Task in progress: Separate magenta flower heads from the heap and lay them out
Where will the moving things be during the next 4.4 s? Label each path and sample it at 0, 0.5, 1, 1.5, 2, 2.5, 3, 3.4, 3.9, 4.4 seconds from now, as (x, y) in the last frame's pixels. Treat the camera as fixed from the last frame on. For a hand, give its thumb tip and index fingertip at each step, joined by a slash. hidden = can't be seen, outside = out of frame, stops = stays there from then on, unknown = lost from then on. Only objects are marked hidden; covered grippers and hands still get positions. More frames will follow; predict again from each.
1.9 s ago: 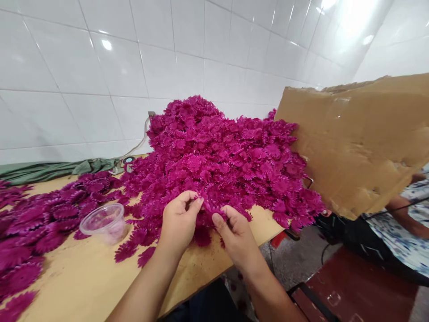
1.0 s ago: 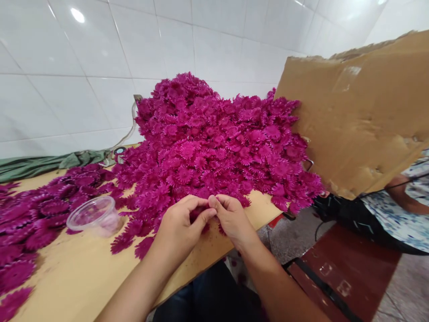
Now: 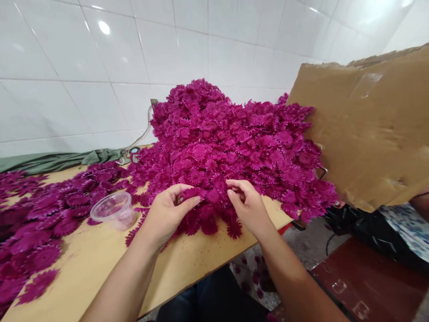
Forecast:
left hand: (205, 199)/(199, 192) (203, 207)/(195, 213) (196, 202)/(185, 216) (184, 205)/(178, 219) (202, 211)/(198, 223) (194, 218)/(192, 221) (191, 209)/(184, 229) (171, 209)/(167, 230) (176, 219)/(167, 191) (204, 190)/(205, 182)
right hand: (226, 193)/(222, 183) (201, 198)/(202, 203) (196, 204)/(198, 202) (230, 175)/(231, 179) (207, 190)/(207, 201) (222, 186)/(220, 185) (181, 226)/(188, 219) (213, 188)/(219, 191) (217, 191)/(232, 171) (197, 201)/(198, 175)

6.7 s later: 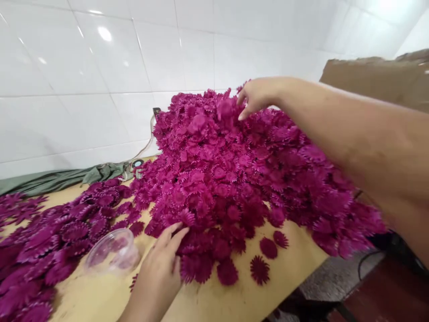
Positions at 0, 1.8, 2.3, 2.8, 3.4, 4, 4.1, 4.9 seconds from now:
bunch of magenta flower heads: hidden (199, 168) (223, 141) (247, 115) (238, 106) hidden hidden hidden
right hand: (230, 105)/(246, 112) (207, 174)/(205, 167) unknown

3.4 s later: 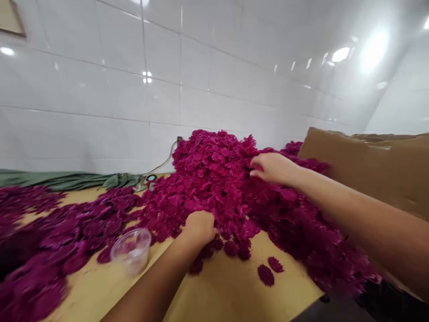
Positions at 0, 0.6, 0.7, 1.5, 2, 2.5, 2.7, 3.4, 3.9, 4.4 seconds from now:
clear plastic cup: (132, 251) (132, 251) (132, 251) (132, 251) (138, 251) (139, 260) (137, 256) (137, 255) stops
magenta flower head: hidden outside outside outside (125, 243) (170, 194) hidden hidden hidden hidden
left hand: (216, 230)/(211, 225) (214, 240)/(218, 238) (208, 248)/(209, 247) outside unknown
right hand: (253, 176)/(255, 175) (238, 233)/(236, 240) (232, 236)/(230, 243) (135, 296)/(140, 265) (140, 261)/(145, 241) (137, 252)/(136, 243) (138, 259)/(141, 245) (126, 298)/(133, 264) (125, 211)/(130, 228) (168, 207)/(164, 208)

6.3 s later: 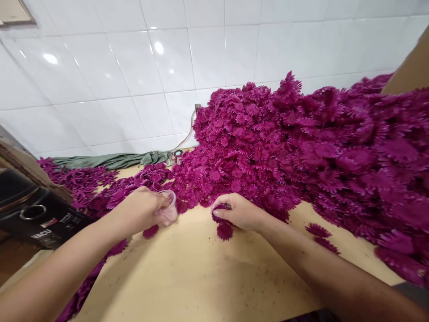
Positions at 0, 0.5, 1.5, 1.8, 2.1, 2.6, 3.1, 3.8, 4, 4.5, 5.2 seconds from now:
stack of magenta flower heads: (221, 213) (223, 204) (223, 206) (209, 211) (212, 214) (216, 209) (209, 217) (196, 221) (207, 219) (209, 221) (202, 218)
right hand: (215, 212)/(210, 215) (225, 196)/(232, 208) (229, 189)/(223, 193) (246, 174)/(242, 162) (207, 218)/(208, 208) (224, 193)/(221, 199) (208, 204)/(207, 201) (234, 173)/(232, 171) (206, 211)/(208, 206) (205, 218)/(211, 214) (210, 202)/(210, 205)

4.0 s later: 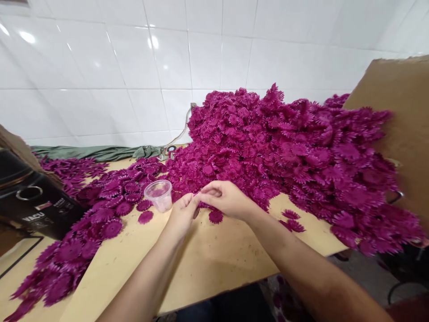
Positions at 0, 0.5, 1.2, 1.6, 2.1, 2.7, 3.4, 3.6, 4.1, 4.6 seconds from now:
stack of magenta flower heads: (202, 202) (203, 204) (198, 202) (197, 203) (191, 211) (193, 215) (194, 213) (202, 198) (187, 191) (203, 195)
magenta flower head: hidden hidden hidden hidden (219, 173) (211, 191) hidden hidden hidden hidden
left hand: (206, 192)/(194, 208) (207, 199)/(202, 211) (201, 197)/(201, 204) (203, 197)/(199, 206) (200, 204)/(196, 205) (202, 208)/(200, 205) (204, 206)/(202, 201) (210, 196)/(209, 183) (199, 187)/(195, 186) (212, 186)/(206, 195)
right hand: (201, 196)/(202, 192) (199, 202)/(205, 199) (204, 190)/(204, 192) (201, 192)/(201, 195) (223, 171)/(224, 170) (206, 189)/(207, 188) (207, 173)/(217, 186) (203, 178)/(210, 188) (221, 179)/(222, 176) (201, 192)/(203, 186)

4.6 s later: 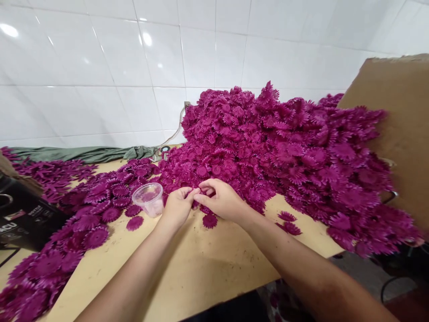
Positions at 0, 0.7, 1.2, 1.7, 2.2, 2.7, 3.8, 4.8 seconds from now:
magenta flower head: hidden hidden hidden hidden hidden hidden (216, 173) (225, 167)
left hand: (205, 189)/(199, 198) (206, 195)/(196, 206) (210, 199)/(204, 204) (206, 195)/(196, 208) (204, 195)/(196, 206) (205, 194)/(202, 194) (207, 197)/(201, 202) (202, 196)/(195, 203)
right hand: (194, 196)/(196, 188) (226, 168)/(224, 160) (210, 185)/(207, 186) (215, 185)/(216, 178) (209, 177)/(219, 189) (197, 177)/(213, 201) (219, 170)/(217, 174) (218, 165)/(224, 172)

